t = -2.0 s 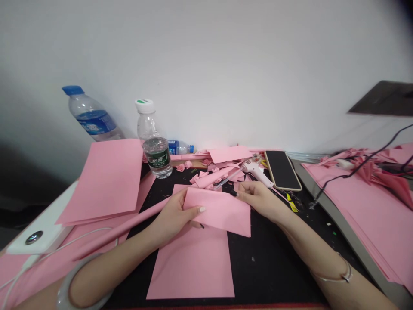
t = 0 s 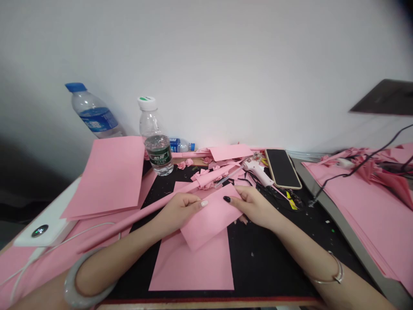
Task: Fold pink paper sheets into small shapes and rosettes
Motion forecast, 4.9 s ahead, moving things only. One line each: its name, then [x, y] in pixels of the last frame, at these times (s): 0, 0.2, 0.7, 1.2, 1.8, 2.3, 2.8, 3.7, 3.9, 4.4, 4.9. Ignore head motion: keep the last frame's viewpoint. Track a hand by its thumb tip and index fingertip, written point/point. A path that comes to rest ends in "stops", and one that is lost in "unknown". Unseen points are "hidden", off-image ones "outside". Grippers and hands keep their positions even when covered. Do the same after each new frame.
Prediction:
square pink paper sheet: [212, 218] [216, 213] [223, 207] [218, 209] [217, 230] [214, 220] [211, 225] [244, 199] [237, 205] [235, 207] [232, 213]
left hand: [208, 201]/[194, 214] [207, 201]/[190, 212] [206, 203]/[195, 215] [205, 200]/[205, 210] [212, 215]/[215, 221] [206, 205]/[205, 213] [209, 206]/[211, 211] [206, 198]/[209, 191] [209, 207]/[212, 185] [210, 210]/[215, 190] [207, 207]/[214, 199]
right hand: [224, 198]/[227, 205] [231, 194]/[232, 200] [237, 187]/[236, 193] [232, 198]/[227, 196] [222, 214]/[218, 222] [241, 192]/[243, 198] [223, 207]/[227, 214] [251, 184]/[254, 187] [244, 189]/[244, 191] [241, 190]/[241, 193] [238, 196]/[241, 199]

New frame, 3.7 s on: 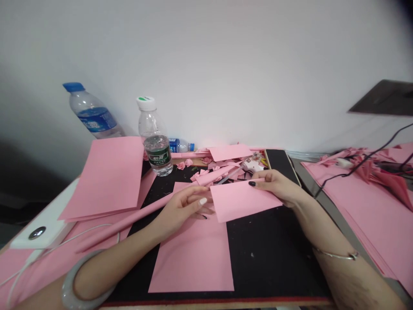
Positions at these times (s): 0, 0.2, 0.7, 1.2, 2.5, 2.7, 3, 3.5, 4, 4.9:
square pink paper sheet: [244, 200] [237, 205] [235, 208] [231, 213] [217, 191] [215, 190] [214, 186] [212, 186] [214, 188] [213, 193]
left hand: [206, 199]/[209, 192] [209, 208]/[212, 186] [210, 211]/[214, 191] [207, 207]/[214, 200] [199, 196]/[201, 185] [201, 198]/[200, 184] [199, 194]/[195, 173] [195, 186]/[184, 157] [197, 189]/[186, 161] [203, 197]/[202, 182]
right hand: [251, 184]/[254, 187] [243, 189]/[244, 191] [241, 190]/[240, 193] [238, 197]/[240, 200] [235, 190]/[232, 177] [232, 198]/[229, 175] [233, 191]/[233, 163] [233, 185]/[240, 157] [235, 182]/[234, 159] [230, 195]/[226, 179]

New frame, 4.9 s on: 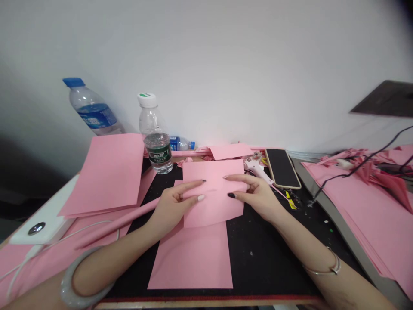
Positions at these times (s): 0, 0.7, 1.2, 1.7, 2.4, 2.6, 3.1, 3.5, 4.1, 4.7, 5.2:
square pink paper sheet: [214, 191] [214, 188] [214, 190] [218, 204] [215, 237] [215, 236] [216, 226] [229, 209] [240, 195] [232, 203] [229, 212]
left hand: [203, 195]/[202, 181] [200, 195]/[201, 183] [197, 193]/[199, 189] [197, 193]/[195, 197] unknown
right hand: [230, 194]/[226, 178] [234, 191]/[229, 178] [238, 183]/[233, 184] [241, 185]/[238, 188] [219, 217]/[217, 225] [222, 213]/[221, 222] [232, 194]/[230, 193] [239, 188]/[241, 195] [251, 179]/[252, 183] [242, 186]/[243, 186] [240, 194]/[233, 191]

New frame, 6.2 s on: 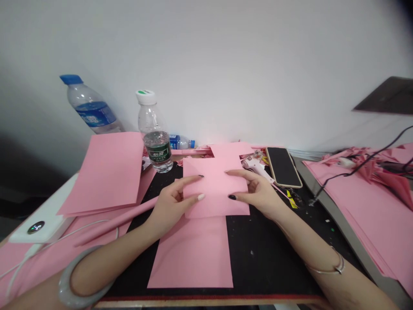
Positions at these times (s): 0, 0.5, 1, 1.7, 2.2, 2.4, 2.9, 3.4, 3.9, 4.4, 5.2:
square pink paper sheet: [214, 184] [215, 183] [215, 198] [216, 200] [215, 190] [216, 198] [220, 183] [230, 195] [229, 201] [226, 214] [221, 182]
left hand: [201, 193]/[199, 178] [194, 189]/[198, 186] [197, 198]/[205, 200] [197, 206]/[212, 207] [191, 197]/[203, 200] [196, 201]/[209, 201] [189, 190]/[198, 192] [193, 186]/[198, 175] [196, 192]/[207, 183] [199, 202]/[214, 198] [204, 197]/[213, 200]
right hand: [232, 195]/[228, 173] [238, 185]/[233, 185] [231, 200]/[223, 201] [233, 202]/[219, 202] [240, 194]/[235, 179] [231, 202]/[220, 201] [253, 182]/[243, 181] [243, 182]/[241, 183] [240, 187]/[237, 187] [237, 194]/[231, 193] [232, 189]/[229, 175]

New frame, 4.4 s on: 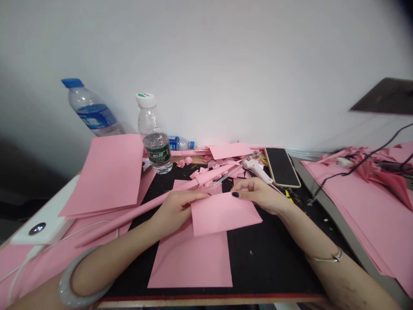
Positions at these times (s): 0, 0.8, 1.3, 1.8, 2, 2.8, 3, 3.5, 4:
square pink paper sheet: [225, 214] [220, 182] [218, 207] [214, 206] [214, 205] [220, 218] [219, 218] [224, 214] [218, 203]
left hand: [198, 202]/[213, 198] [204, 197]/[212, 200] [206, 199]/[213, 192] [205, 200]/[210, 187] [207, 202]/[210, 187] [205, 210]/[211, 206] [204, 209]/[207, 208] [201, 207]/[202, 206] [205, 198]/[204, 180]
right hand: [235, 194]/[230, 194] [231, 189]/[228, 175] [229, 201]/[221, 189] [224, 202]/[216, 187] [223, 203]/[216, 191] [233, 200]/[230, 201] [235, 199]/[233, 204] [243, 195]/[241, 201] [235, 195]/[230, 186]

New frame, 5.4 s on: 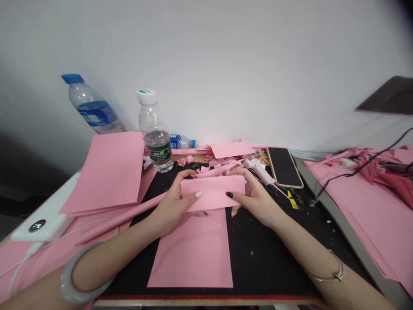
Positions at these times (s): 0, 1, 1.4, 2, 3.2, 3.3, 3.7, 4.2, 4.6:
square pink paper sheet: [214, 193] [217, 204] [225, 231] [221, 217] [217, 183] [218, 183] [212, 211] [211, 217] [217, 211]
left hand: [203, 192]/[198, 175] [208, 207]/[203, 180] [210, 229]/[214, 195] [207, 218]/[210, 190] [204, 192]/[199, 177] [204, 193]/[200, 178] [205, 197]/[207, 200] [205, 200]/[195, 211] [204, 196]/[185, 206]
right hand: [230, 193]/[230, 177] [230, 203]/[227, 187] [222, 220]/[235, 224] [223, 200]/[242, 205] [233, 185]/[235, 185] [234, 184]/[237, 186] [230, 202]/[229, 203] [222, 198]/[222, 201] [230, 191]/[229, 195]

